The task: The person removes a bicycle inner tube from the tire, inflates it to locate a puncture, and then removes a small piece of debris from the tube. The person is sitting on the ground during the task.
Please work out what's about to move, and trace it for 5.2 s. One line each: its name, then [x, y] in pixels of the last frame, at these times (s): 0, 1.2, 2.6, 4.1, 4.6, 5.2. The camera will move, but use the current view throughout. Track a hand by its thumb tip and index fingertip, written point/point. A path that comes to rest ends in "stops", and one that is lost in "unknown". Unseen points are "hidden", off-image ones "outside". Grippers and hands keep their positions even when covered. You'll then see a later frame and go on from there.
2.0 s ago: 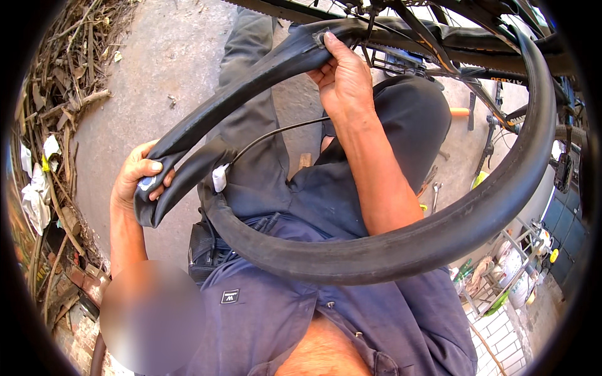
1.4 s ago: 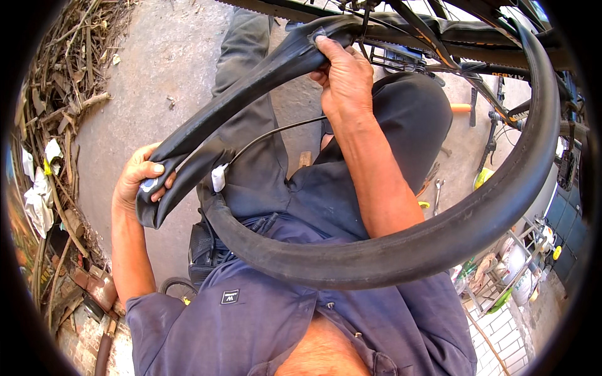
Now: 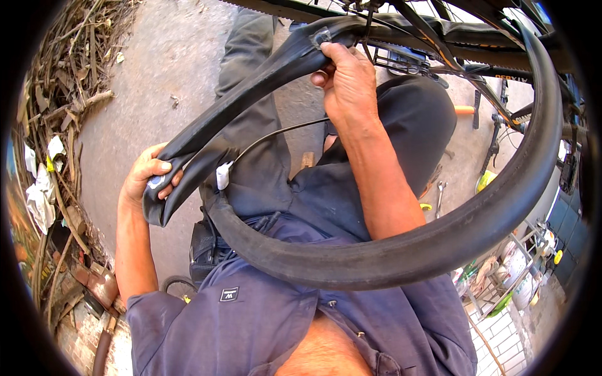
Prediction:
black bicycle inner tube: [367, 265] [335, 247] [314, 268] [323, 265] stops
clear plastic patch film: [155, 181] [191, 185] [231, 126] [240, 130] [235, 123] [239, 130]
left hand: [170, 164]/[189, 151] [183, 209]/[183, 159] [218, 174]/[213, 145] [228, 156]/[234, 133] [228, 149]/[235, 127] [214, 137]/[225, 122]
right hand: [328, 43]/[331, 46] [336, 18]/[331, 20] [230, 97]/[222, 98] [249, 87]/[256, 91] [240, 102]/[245, 115] [239, 112]/[241, 123]

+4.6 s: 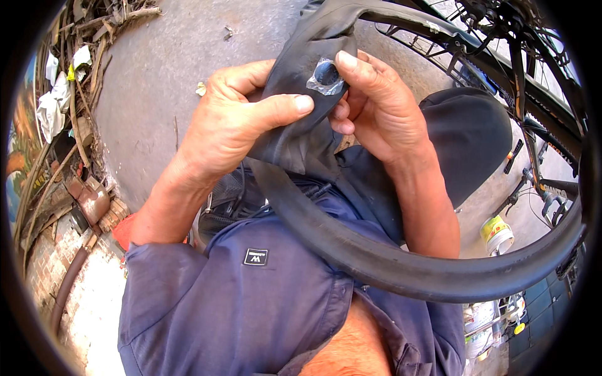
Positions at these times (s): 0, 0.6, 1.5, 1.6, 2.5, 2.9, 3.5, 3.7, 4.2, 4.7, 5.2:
left hand: [311, 103]/[322, 81] [300, 83]/[312, 70] [313, 83]/[312, 79] [315, 81]/[315, 77] [314, 87]/[314, 79] stops
right hand: [341, 57]/[336, 72] [337, 67]/[328, 79] [336, 89]/[340, 81] [339, 87]/[341, 79] [340, 82]/[329, 93] [335, 84]/[325, 91] stops

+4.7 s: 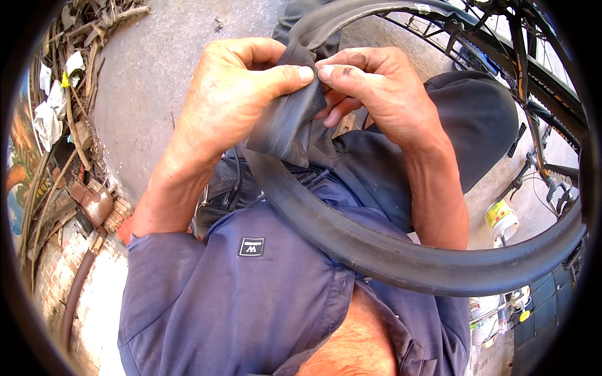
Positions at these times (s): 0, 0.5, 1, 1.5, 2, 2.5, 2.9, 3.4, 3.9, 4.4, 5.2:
clear plastic patch film: [316, 70] [316, 68] [317, 69] [318, 70] [316, 70] [313, 63] [321, 46] [321, 48] [322, 56] [320, 63] [338, 78]
left hand: [308, 73]/[306, 69] [304, 73]/[304, 67] [302, 72]/[301, 66] [306, 74]/[304, 68] [301, 75]/[301, 68] [300, 63]/[300, 58] [311, 52]/[311, 45] [309, 49]/[319, 45] [307, 61]/[317, 51] [316, 66]/[318, 62] [333, 82]/[333, 76]

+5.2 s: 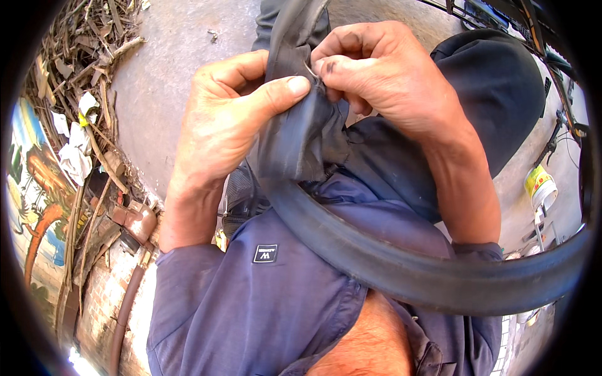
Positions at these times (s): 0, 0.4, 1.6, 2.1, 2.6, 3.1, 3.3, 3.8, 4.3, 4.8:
clear plastic patch film: [312, 73] [295, 66] [306, 72] [315, 75] [308, 77] [302, 75] [300, 81] [298, 92] [299, 88] [298, 80]
left hand: [304, 81]/[308, 72] [287, 73]/[290, 66] [299, 83]/[275, 103] [305, 84]/[302, 88] [292, 86]/[299, 71] [295, 88]/[298, 73] [297, 95]/[298, 77] [284, 97]/[295, 73] [276, 93]/[294, 69] [274, 86]/[291, 60]
right hand: [325, 70]/[321, 78] [310, 72]/[307, 71] [325, 86]/[324, 73] [327, 82]/[323, 83] [318, 79]/[310, 81] [311, 83]/[304, 83] [308, 89]/[304, 91] [306, 86]/[300, 90] [310, 79]/[303, 86] [309, 72]/[301, 77]

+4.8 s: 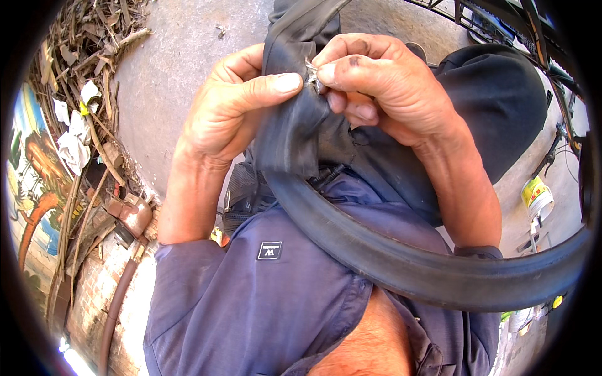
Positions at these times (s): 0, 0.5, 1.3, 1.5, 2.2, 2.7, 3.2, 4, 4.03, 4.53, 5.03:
clear plastic patch film: [312, 77] [307, 72] [311, 70] [309, 69] [316, 64] [322, 60] [325, 90] [328, 63] [329, 62] [327, 63] hidden
left hand: [288, 81]/[305, 58] [297, 78]/[305, 60] [296, 77]/[305, 58] [302, 81]/[308, 59] [309, 60]/[315, 53] [296, 55]/[311, 41] [305, 75]/[316, 62] [295, 54]/[311, 39] [296, 53]/[311, 38] [289, 50]/[308, 37] [297, 59]/[305, 45]
right hand: [323, 70]/[314, 75] [319, 73]/[313, 79] [320, 66]/[312, 67] [321, 67]/[313, 72] [321, 54]/[329, 77] [330, 42]/[335, 68] [314, 63]/[324, 89] [331, 34]/[335, 61] [332, 32]/[334, 60] [338, 37]/[333, 61] [314, 52]/[326, 72]

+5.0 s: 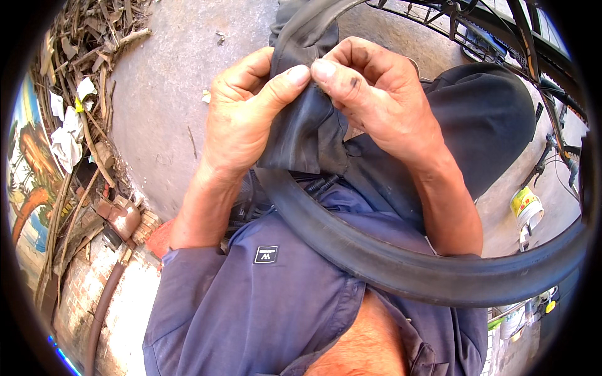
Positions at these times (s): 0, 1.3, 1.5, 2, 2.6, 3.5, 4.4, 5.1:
clear plastic patch film: hidden [321, 78] [320, 76] [312, 74] [329, 69] [329, 65] [293, 76] [288, 77]
left hand: [302, 71]/[310, 59] [290, 74]/[308, 51] [289, 72]/[307, 53] [292, 51]/[315, 56] [311, 44]/[318, 67] [300, 48]/[291, 38] [280, 87]/[278, 70] [277, 76]/[274, 73]
right hand: [320, 66]/[328, 86] [335, 62]/[340, 88] [332, 61]/[338, 89] [320, 71]/[324, 95] [323, 88]/[317, 88] [327, 92]/[315, 77] [293, 116]/[292, 95] [296, 118]/[294, 100]

